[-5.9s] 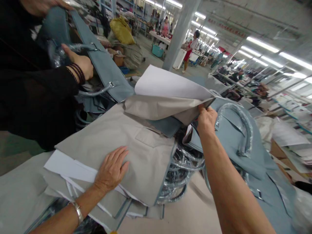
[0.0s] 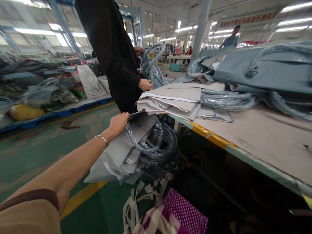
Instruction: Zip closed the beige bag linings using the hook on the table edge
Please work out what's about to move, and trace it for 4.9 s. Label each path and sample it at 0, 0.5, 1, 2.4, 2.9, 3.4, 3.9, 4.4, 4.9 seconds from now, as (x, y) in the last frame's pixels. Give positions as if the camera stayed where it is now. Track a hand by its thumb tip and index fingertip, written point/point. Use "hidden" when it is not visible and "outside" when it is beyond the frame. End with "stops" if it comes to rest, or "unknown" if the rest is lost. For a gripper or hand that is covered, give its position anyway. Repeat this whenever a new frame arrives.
beige-lined bag panel with blue zipper edge: (124, 140) (122, 149) hidden hidden outside hidden outside outside outside
left hand: (131, 119)/(129, 117) (149, 115)/(146, 115) outside outside (261, 202)/(246, 196) outside/(291, 200) outside/(294, 203) outside/(281, 197) (311, 203)/(283, 198)

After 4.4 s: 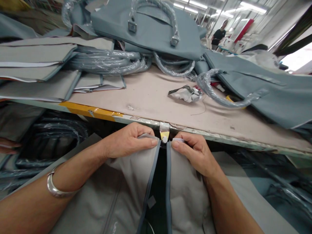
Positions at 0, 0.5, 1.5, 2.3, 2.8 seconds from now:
beige-lined bag panel with blue zipper edge: (200, 195) (197, 193) (193, 188) (193, 182) (192, 180)
beige-lined bag panel with blue zipper edge: (115, 192) (113, 192) (120, 187) (125, 178) (125, 176)
left hand: (160, 142)/(148, 149) (159, 143)/(151, 148) (163, 140)/(155, 146) (164, 135)/(155, 141) (162, 139)/(152, 144)
right hand: (172, 143)/(177, 151) (170, 143)/(176, 152) (170, 138)/(174, 148) (171, 133)/(174, 143) (171, 138)/(170, 144)

